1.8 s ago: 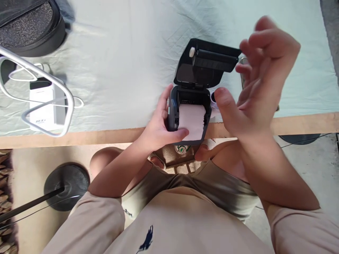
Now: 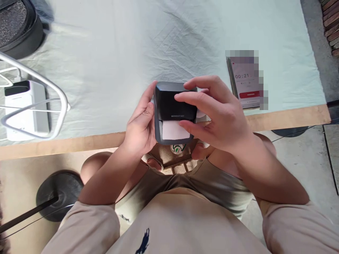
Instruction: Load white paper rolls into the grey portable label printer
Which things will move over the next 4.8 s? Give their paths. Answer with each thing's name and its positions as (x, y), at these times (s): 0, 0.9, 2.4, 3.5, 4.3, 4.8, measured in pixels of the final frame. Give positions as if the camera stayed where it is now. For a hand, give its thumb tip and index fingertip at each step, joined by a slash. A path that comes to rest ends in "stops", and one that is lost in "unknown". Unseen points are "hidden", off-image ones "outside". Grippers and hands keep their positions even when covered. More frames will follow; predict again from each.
grey portable label printer: (175, 112) (180, 117) (178, 115) stops
white paper roll with narrow core: (174, 131) (182, 117) hidden (223, 76) stops
white paper roll with wide black core: (206, 101) (206, 101) (206, 101) (213, 94) (184, 105) (177, 116)
left hand: (156, 96)/(156, 83) (165, 116)/(164, 87) (161, 112)/(163, 85) (162, 109)/(160, 84) (167, 115)/(164, 85) (172, 115)/(161, 85)
right hand: (184, 116)/(169, 102) (192, 111)/(182, 103) unknown

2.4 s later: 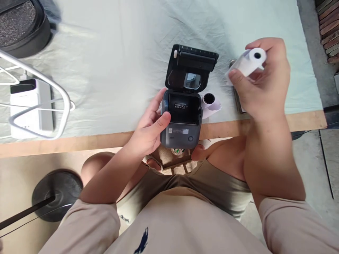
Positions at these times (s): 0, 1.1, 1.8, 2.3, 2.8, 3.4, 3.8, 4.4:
white paper roll with wide black core: (210, 104) (218, 98) (187, 107) (180, 118) (184, 124) (180, 141) (180, 136) (182, 118)
left hand: (166, 114)/(167, 87) (167, 110)/(164, 86) (172, 116)/(168, 87) (177, 117)/(165, 87) (186, 134)/(149, 82) (173, 136)/(159, 90) (151, 92)/(161, 87) (167, 100)/(172, 92)

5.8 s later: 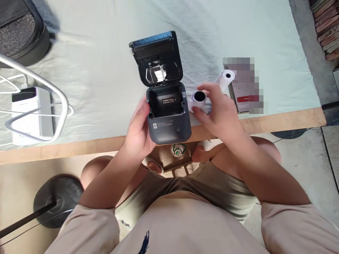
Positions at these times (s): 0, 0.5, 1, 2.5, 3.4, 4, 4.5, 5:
grey portable label printer: (168, 111) (169, 112) (176, 117) (173, 124) (174, 120) (181, 122) (182, 124) (176, 116)
white paper roll with narrow core: (225, 80) (220, 79) (186, 103) (172, 147) (172, 139) (181, 123) (185, 131) (203, 108)
white paper roll with wide black core: (200, 101) (204, 90) stops
left hand: (146, 94)/(159, 95) (148, 93)/(161, 96) (163, 104)/(161, 94) (167, 125)/(161, 95) (153, 102)/(155, 90) (165, 107)/(170, 96) (176, 128)/(172, 94) (160, 105)/(164, 92)
right hand: (193, 108)/(194, 91) (209, 86)/(214, 71) (187, 105)/(177, 96) (178, 137)/(163, 117) (180, 123)/(173, 101) (197, 110)/(206, 101) (191, 122)/(188, 119) unknown

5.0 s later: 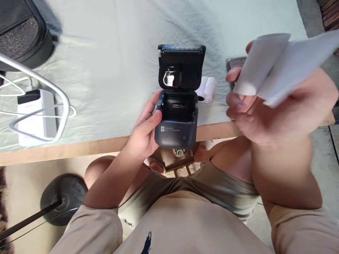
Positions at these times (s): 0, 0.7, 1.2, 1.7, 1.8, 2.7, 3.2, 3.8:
white paper roll with narrow core: (205, 108) (228, 79) stops
white paper roll with wide black core: (206, 89) (206, 89) (209, 84) (317, 32) (322, 30) outside (190, 106) (178, 122)
left hand: (162, 105)/(165, 91) (162, 105)/(165, 91) (161, 104)/(165, 90) (161, 103)/(162, 90) (160, 103)/(162, 90) (162, 101)/(166, 89) (167, 115)/(158, 86) (172, 115)/(165, 86)

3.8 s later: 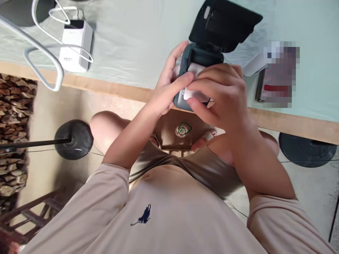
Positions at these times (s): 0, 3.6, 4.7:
white paper roll with narrow core: (260, 61) (260, 61) (274, 63)
white paper roll with wide black core: (194, 76) (307, 78) (225, 80)
left hand: (192, 67)/(193, 45) (189, 61)/(193, 47) (182, 60)/(190, 49)
right hand: (186, 97)/(186, 94) (296, 86)/(281, 71) (250, 80)/(268, 56)

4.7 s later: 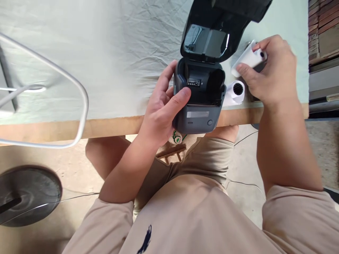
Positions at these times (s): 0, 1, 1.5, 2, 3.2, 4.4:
white paper roll with narrow core: (249, 60) (282, 40) (258, 56) (219, 82) (205, 119) (194, 120)
left hand: (192, 82)/(180, 57) (190, 82)/(180, 55) (191, 81)/(179, 55) (194, 84)/(180, 55) (198, 112)/(180, 57) (169, 70)/(178, 51)
right hand: (232, 78)/(244, 54) (266, 53)/(281, 37) unknown

